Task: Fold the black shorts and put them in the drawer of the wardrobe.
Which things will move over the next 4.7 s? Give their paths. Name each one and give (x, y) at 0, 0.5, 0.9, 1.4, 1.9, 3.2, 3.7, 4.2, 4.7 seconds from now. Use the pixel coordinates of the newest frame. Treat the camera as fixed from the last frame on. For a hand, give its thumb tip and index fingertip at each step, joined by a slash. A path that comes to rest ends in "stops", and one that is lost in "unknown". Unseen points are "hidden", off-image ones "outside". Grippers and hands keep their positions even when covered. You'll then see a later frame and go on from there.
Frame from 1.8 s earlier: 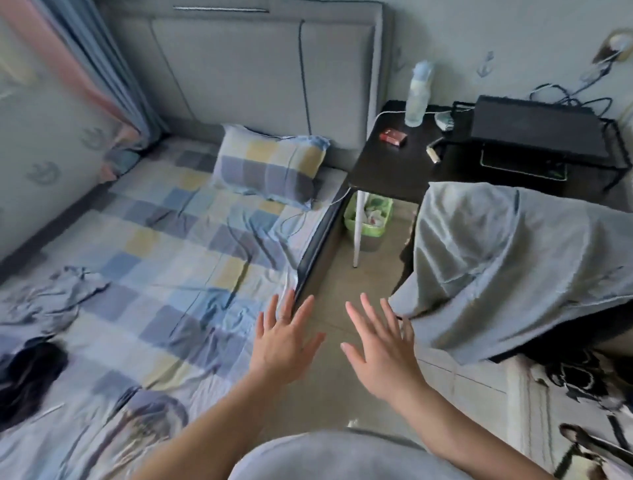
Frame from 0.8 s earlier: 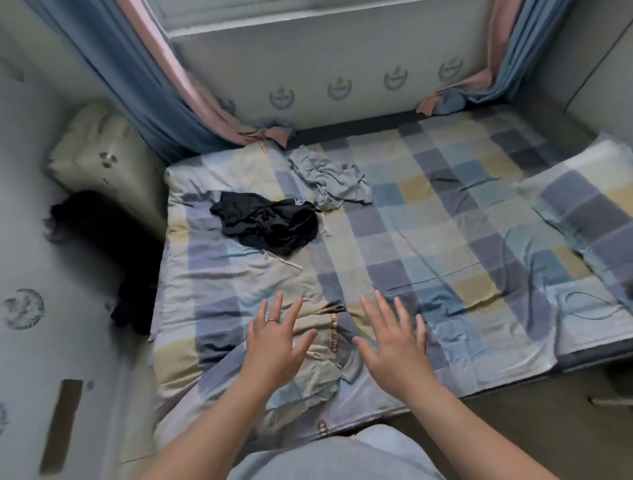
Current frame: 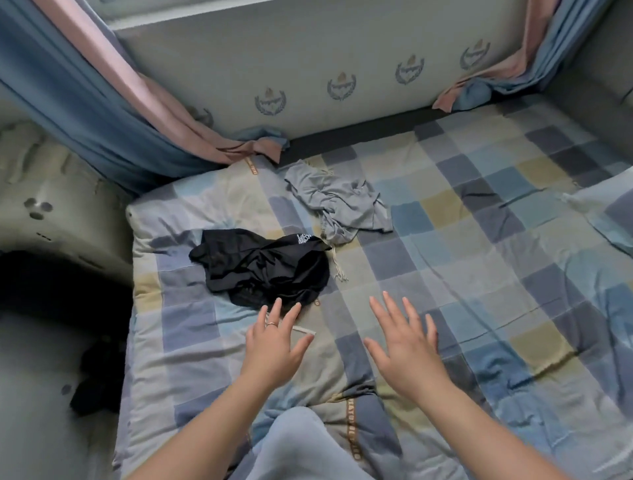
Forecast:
black shorts with white drawstring: (262, 267) (262, 267) (262, 267) (265, 275) (278, 276) outside outside outside hidden
left hand: (310, 329)/(297, 300) (226, 273)/(215, 258) (215, 258)/(206, 263) (217, 260)/(210, 262) (234, 286)/(226, 285) (454, 429)/(458, 432) outside outside unknown
right hand: (366, 333)/(373, 293) (269, 268)/(270, 247) (217, 259)/(221, 244) (226, 252)/(228, 256) (280, 270)/(274, 271) outside outside unknown

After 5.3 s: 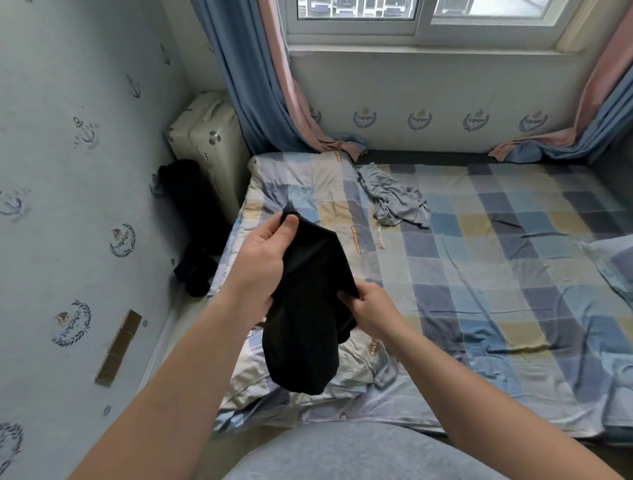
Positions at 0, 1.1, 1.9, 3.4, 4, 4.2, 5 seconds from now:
black shorts with white drawstring: (307, 307) (335, 303) (297, 320) (323, 330) (325, 328) (328, 334) (379, 308)
left hand: (294, 215)/(310, 220) (298, 274)/(307, 279) (281, 236)/(293, 234) (279, 304)/(294, 293) (251, 300)/(254, 298) (250, 289)/(254, 288) (317, 286)/(313, 296)
right hand: (340, 293)/(333, 298) (386, 236)/(377, 239) (315, 341)/(322, 321) (395, 264)/(401, 262) (409, 280)/(411, 274) (418, 285)/(409, 263) (462, 277)/(444, 249)

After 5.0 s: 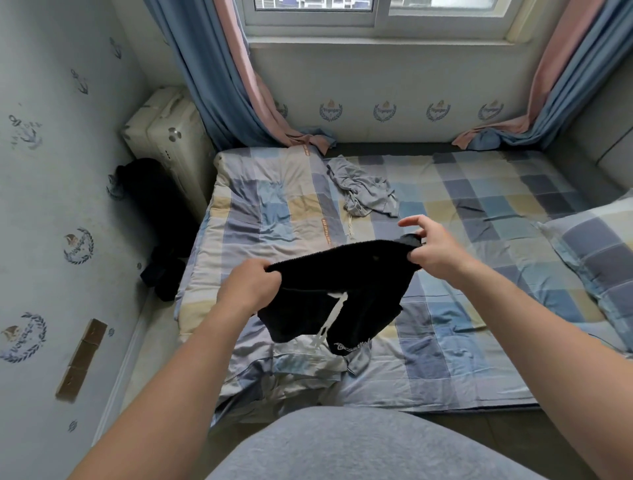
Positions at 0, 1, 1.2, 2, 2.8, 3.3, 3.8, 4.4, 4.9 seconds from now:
black shorts with white drawstring: (336, 294) (549, 255) (555, 237) (621, 246) (589, 271) (540, 253) (480, 278) (449, 366) (446, 346)
left hand: (273, 277)/(271, 286) (481, 224)/(476, 232) (487, 208)/(497, 218) outside/(596, 198) (574, 227)/(586, 213) (503, 230)/(515, 223) (462, 307)/(471, 298) (442, 423)/(447, 422) (430, 329)/(421, 325)
right hand: (414, 258)/(397, 232) (602, 213)/(601, 213) (618, 200)/(618, 208) (631, 193)/(623, 195) (611, 240)/(568, 239) (546, 238)/(547, 222) (511, 314)/(502, 302) (485, 438)/(480, 427) (455, 335)/(456, 335)

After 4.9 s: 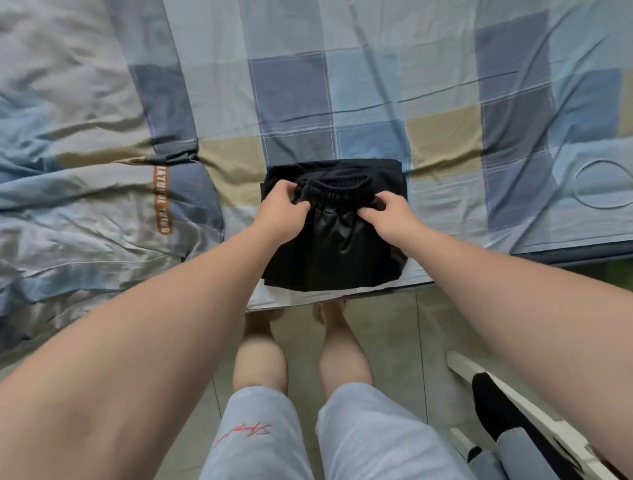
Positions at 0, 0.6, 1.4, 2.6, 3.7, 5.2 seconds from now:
black shorts with white drawstring: (334, 228) (333, 222) (303, 315) hidden outside outside
left hand: (307, 201)/(298, 189) (309, 212)/(262, 205) (260, 283)/(251, 278) unknown
right hand: (356, 207)/(362, 201) (365, 215)/(407, 206) (347, 306)/(356, 305) unknown

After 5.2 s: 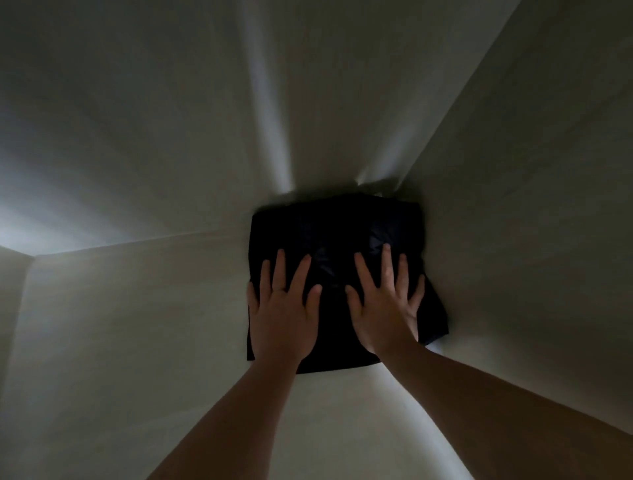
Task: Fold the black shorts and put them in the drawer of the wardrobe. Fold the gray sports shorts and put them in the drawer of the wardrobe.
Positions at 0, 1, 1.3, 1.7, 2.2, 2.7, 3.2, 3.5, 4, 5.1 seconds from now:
black shorts with white drawstring: (341, 280) (346, 266) (346, 266) (346, 266) (346, 266) hidden hidden hidden hidden hidden
left hand: (315, 285)/(303, 254) outside outside unknown
right hand: (352, 287)/(362, 253) outside/(389, 448) outside unknown

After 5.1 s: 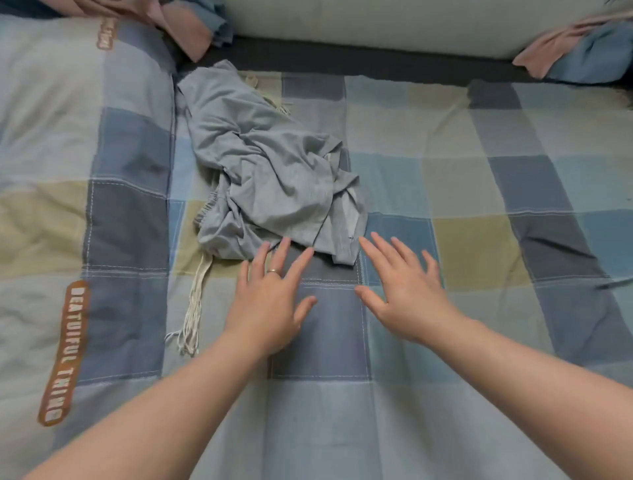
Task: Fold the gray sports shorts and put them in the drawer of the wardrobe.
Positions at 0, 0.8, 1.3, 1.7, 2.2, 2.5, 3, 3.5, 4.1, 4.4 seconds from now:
gray sports shorts: (269, 173) (274, 167) (278, 201) (236, 309) hidden hidden hidden hidden hidden hidden
left hand: (317, 293)/(307, 243) (304, 245)/(312, 210) (308, 324)/(315, 296) outside/(296, 442) unknown
right hand: (356, 283)/(363, 234) (341, 252)/(332, 221) (354, 311)/(353, 283) outside/(351, 468) unknown

